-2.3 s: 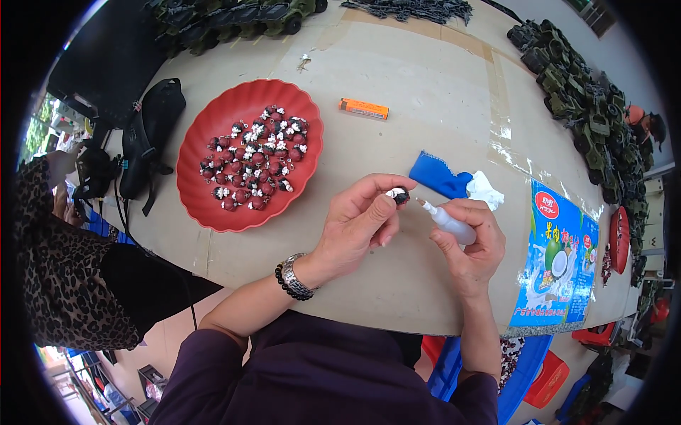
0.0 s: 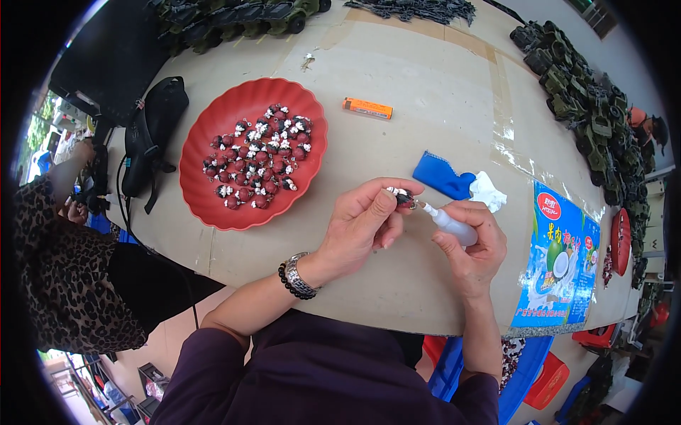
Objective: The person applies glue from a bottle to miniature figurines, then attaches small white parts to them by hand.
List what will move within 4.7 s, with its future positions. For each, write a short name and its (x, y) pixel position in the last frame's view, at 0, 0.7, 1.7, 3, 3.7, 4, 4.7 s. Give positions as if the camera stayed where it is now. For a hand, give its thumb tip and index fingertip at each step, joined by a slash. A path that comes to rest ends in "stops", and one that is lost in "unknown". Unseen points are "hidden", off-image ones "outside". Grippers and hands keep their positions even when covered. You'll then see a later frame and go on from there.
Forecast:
red, black and white miniature figurine: hidden (403, 199) (418, 226) (416, 230) stops
right hand: (436, 232)/(450, 215) (436, 232)/(451, 215) (428, 229)/(444, 218) (421, 231)/(435, 215) stops

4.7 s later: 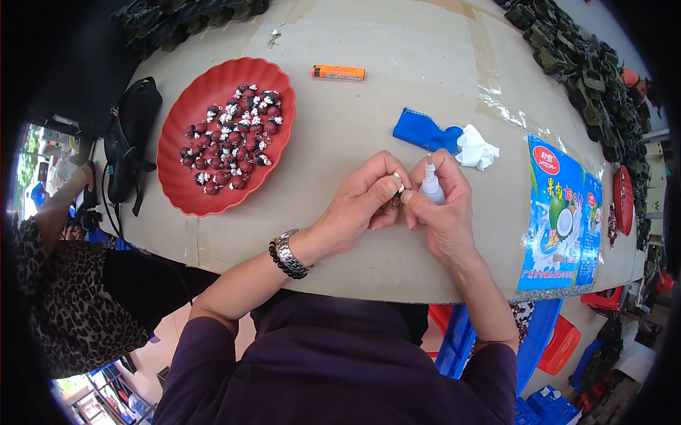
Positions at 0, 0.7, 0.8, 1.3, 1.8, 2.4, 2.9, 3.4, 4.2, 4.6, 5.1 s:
small white glue bottle: (432, 189) (435, 187) (435, 187) (434, 187) (432, 187) (433, 186) (434, 184) (433, 186) (433, 186) (441, 182) (449, 182)
red, black and white miniature figurine: (399, 192) (402, 190) (403, 189) (403, 189) (400, 189) (400, 189) (401, 187) (400, 189) (400, 191) (400, 181) (401, 173)

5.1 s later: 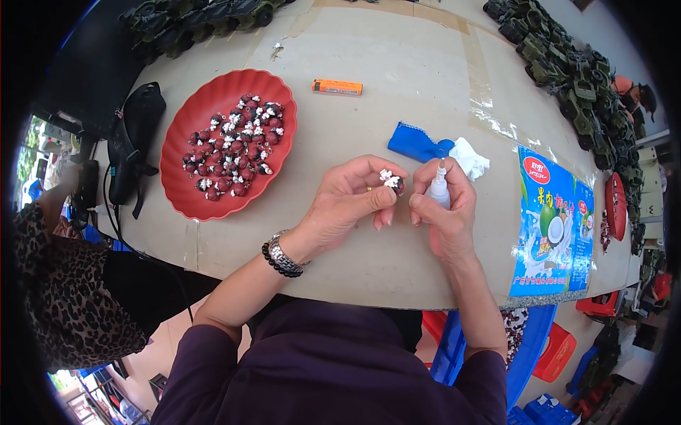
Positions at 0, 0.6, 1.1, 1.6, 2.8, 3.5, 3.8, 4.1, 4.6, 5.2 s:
small white glue bottle: (438, 191) (433, 196) (433, 200) (432, 204) (432, 199) (432, 195) (432, 195) (442, 192) (421, 156) (441, 143)
red, black and white miniature figurine: (393, 183) (392, 190) (395, 190) (398, 192) (405, 189) (402, 189) (403, 184) (401, 188) (248, 152) hidden
left hand: (395, 195)/(400, 175) (391, 195)/(400, 182) (393, 190)/(403, 184) (391, 189)/(405, 181) (391, 194)/(392, 187) (394, 193)/(390, 188) (392, 189)/(387, 172) (402, 194)/(399, 182) (255, 160)/(247, 149) (371, 248)/(374, 240)
right hand: (411, 198)/(427, 175) (405, 198)/(416, 187) (400, 203)/(414, 182) (399, 202)/(407, 176) (395, 202)/(410, 174) (395, 203)/(406, 174) (397, 203)/(410, 175) (409, 197)/(420, 168) (412, 158)/(409, 148) (434, 156)/(451, 126)

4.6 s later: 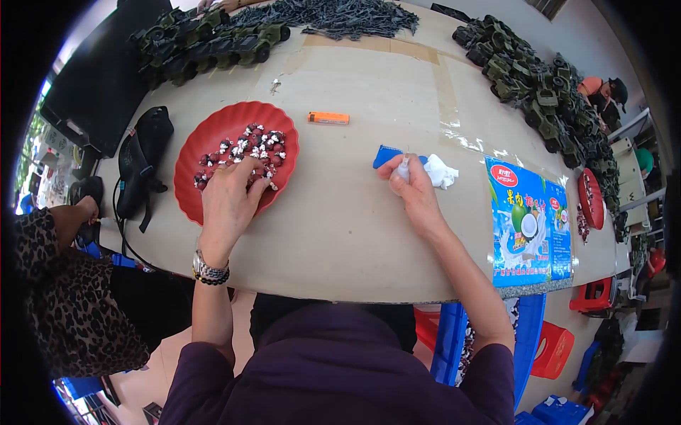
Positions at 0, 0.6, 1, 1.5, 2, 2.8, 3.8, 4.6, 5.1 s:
small white glue bottle: (401, 173) (417, 161) (429, 171) stops
thin white liner sheet: hidden hidden (504, 336) (482, 321) (467, 315) (466, 312) (486, 323) (486, 317) (470, 352)
left hand: (265, 179)/(258, 169) (366, 243)/(368, 235) (458, 342)/(466, 337) (482, 341)/(474, 333) (468, 343)/(463, 329) (465, 343)/(472, 323) (455, 350)/(466, 349) (451, 326)/(474, 302) (457, 329)/(467, 314)
right hand: (394, 175)/(391, 168) (412, 172)/(425, 146) (527, 310)/(536, 303) (493, 359)/(502, 359) (476, 358)/(480, 357) (498, 338)/(506, 340) (465, 356)/(470, 354) (474, 340)/(477, 342) (462, 372)/(462, 375)

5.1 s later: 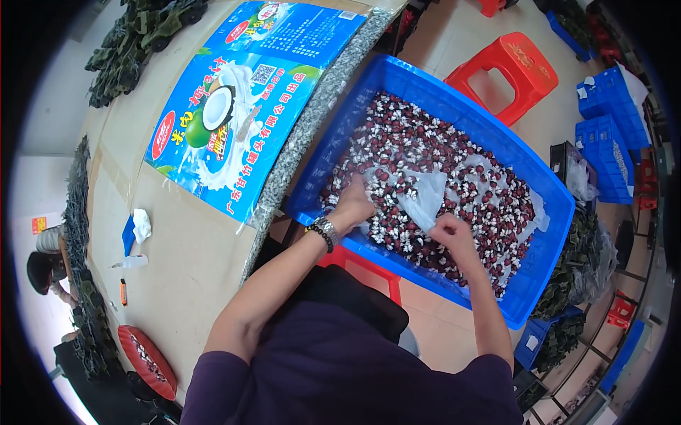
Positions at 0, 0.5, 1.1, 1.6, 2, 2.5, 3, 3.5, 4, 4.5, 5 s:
thin white liner sheet: (424, 197) (421, 196) (420, 194) (434, 206) (385, 162) (382, 149) stops
handful of red and white figurines: hidden hidden hidden hidden hidden hidden hidden (409, 224) (407, 231) (413, 240) (435, 206)
left hand: (371, 209)/(364, 182) (353, 190)/(350, 170) (370, 201)/(365, 189) (393, 247)/(408, 235) (343, 197)/(349, 175) (392, 211)/(382, 197) (410, 224)/(400, 198) (416, 220)/(407, 206) (413, 210)/(409, 209) (415, 211)/(416, 210) (429, 187)/(434, 189)
right hand: (430, 234)/(437, 233) (432, 230)/(439, 216) (434, 174)/(437, 170) (490, 196)/(492, 194) (422, 115)/(422, 109) (437, 224)/(448, 207) (422, 218)/(438, 202) (415, 225)/(427, 211) (419, 216)/(425, 213) (422, 213)/(422, 212) (442, 189)/(439, 183)

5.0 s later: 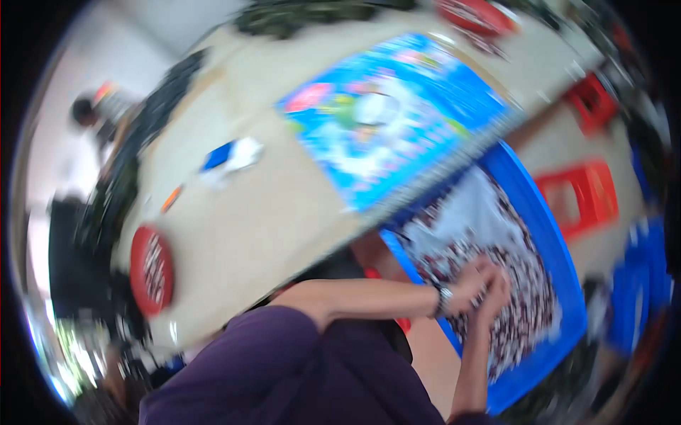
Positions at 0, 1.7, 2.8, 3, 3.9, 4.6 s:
handful of red and white figurines: (487, 285) (207, 216) (196, 214) stops
left hand: (494, 267)/(496, 270) (176, 212)/(180, 201) (453, 257)/(457, 251) (454, 259)/(460, 243) (443, 286)/(446, 266) (449, 295)/(453, 274)
right hand: (500, 273)/(499, 268) (212, 195)/(203, 186) (481, 254)/(489, 248) (473, 265)/(482, 258) (470, 297)/(482, 293) (464, 300)/(472, 299)

